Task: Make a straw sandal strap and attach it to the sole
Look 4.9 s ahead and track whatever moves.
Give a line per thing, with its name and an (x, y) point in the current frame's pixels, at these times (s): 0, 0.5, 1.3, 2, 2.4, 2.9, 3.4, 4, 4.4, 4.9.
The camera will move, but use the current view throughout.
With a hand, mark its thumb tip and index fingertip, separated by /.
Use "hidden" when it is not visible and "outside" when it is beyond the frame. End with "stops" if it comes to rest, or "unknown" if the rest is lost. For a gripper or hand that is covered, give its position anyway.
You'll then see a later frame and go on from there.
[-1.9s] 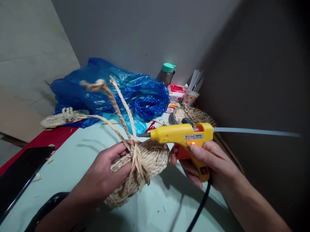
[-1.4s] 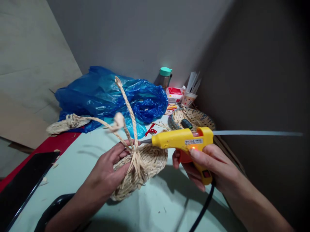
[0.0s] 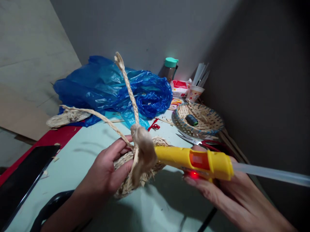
yellow hot glue gun: (194, 161) (194, 162) (194, 161) (195, 165) (182, 173) (180, 173) (184, 155) (182, 144) (180, 150) (189, 134)
straw sandal sole with loose braided strands: (138, 168) (138, 167) (139, 164) (138, 168) (140, 168) (140, 168) (137, 167) (136, 165) (133, 160) (131, 159)
left hand: (141, 155)/(139, 140) (140, 158)/(139, 137) (139, 155)/(138, 136) (148, 155)/(141, 140) (149, 160)/(142, 139) (149, 158)/(142, 138) (147, 156)/(141, 139) (145, 156)/(135, 136) (143, 149)/(134, 136) (140, 155)/(138, 139)
right hand: (187, 176)/(178, 177) (189, 179)/(178, 159) (187, 174)/(179, 172) (189, 182)/(177, 166) (186, 183)/(186, 192) (182, 181)/(186, 191) (177, 168)/(182, 180) (179, 147)/(167, 168) (176, 159)/(174, 168) (182, 135)/(180, 139)

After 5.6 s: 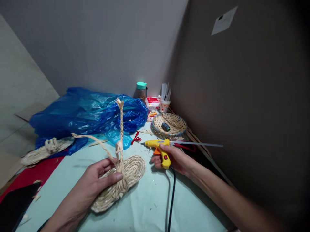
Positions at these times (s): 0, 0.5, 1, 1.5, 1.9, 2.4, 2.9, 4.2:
straw sandal sole with loose braided strands: (119, 182) (130, 192) (123, 188) (125, 177) (126, 176) (129, 177) (133, 183) (139, 188)
left hand: (126, 171)/(124, 162) (136, 185)/(137, 176) (133, 179)/(133, 173) (128, 168)/(128, 162) (127, 163)/(127, 160) (131, 163)/(129, 163) (135, 170)/(133, 170) (140, 182)/(140, 186)
right hand: (157, 144)/(155, 153) (144, 163)/(139, 153) (134, 185)/(119, 180) (139, 197)/(121, 186) (135, 201)/(121, 188) (139, 201)/(124, 187) (149, 178)/(142, 160) (145, 184)/(145, 185)

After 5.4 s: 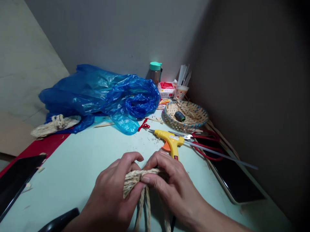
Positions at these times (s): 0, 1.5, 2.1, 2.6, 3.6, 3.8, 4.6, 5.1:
straw sandal sole with loose braided strands: (142, 179) (142, 179) (144, 184) (144, 184) (142, 187) (141, 187) (144, 194) (141, 195)
left hand: (142, 175)/(142, 160) (133, 159)/(141, 155) (133, 152)/(134, 160) (135, 156)/(135, 163) (144, 167)/(150, 170) (139, 165)/(147, 170) (136, 169)/(150, 172) (135, 156)/(141, 153)
right hand: (142, 172)/(148, 179) (161, 145)/(154, 159) (160, 151)/(165, 172) (170, 188)/(162, 183) (172, 205)/(148, 203) (159, 225)/(138, 209) (154, 168)/(155, 168) (151, 162)/(150, 166)

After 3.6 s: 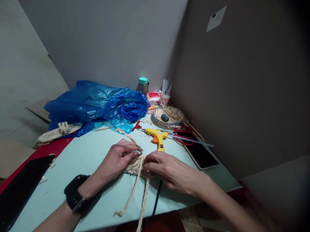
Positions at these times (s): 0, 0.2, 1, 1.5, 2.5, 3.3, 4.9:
straw sandal sole with loose braided strands: (138, 164) (137, 164) (140, 167) (138, 165) (135, 140) (122, 145) (129, 146)
left hand: (139, 151)/(143, 153) (135, 151)/(141, 154) (133, 153)/(144, 156) (132, 144)/(136, 143) (118, 129)/(130, 128) (128, 138)/(120, 130) (125, 134)/(127, 128)
right hand: (159, 173)/(143, 174) (151, 184)/(136, 177) (145, 148)/(146, 148) (143, 144)/(143, 148) (148, 113)/(145, 118) (142, 126)/(139, 130) (144, 121)/(141, 127)

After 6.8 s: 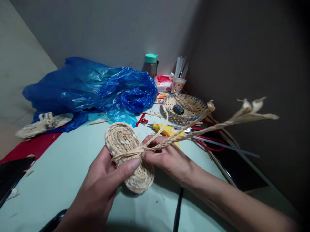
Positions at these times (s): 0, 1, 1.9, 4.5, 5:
straw sandal sole with loose braided strands: (129, 157) (121, 157) (122, 154) hidden (112, 148)
left hand: (142, 150)/(126, 128) (134, 149)/(122, 129) (131, 148)/(122, 127) unknown
right hand: (143, 156)/(144, 155) (136, 155)/(133, 148) (136, 152)/(138, 150) (155, 130)/(163, 147) (163, 139)/(161, 149)

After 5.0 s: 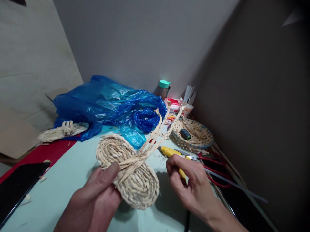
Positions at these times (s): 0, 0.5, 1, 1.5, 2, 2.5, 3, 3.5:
straw sandal sole with loose braided strands: (127, 170) (129, 171) (129, 170) (135, 187) (134, 181) (138, 185) (147, 195) (151, 200)
left hand: (117, 160)/(122, 143) (114, 150)/(127, 141) unknown
right hand: (174, 169)/(172, 179) (168, 167)/(157, 163) (127, 193)/(125, 187) (155, 193)/(144, 184) (150, 193)/(140, 181) (152, 185)/(150, 191) (156, 187)/(149, 176) (175, 188)/(164, 188)

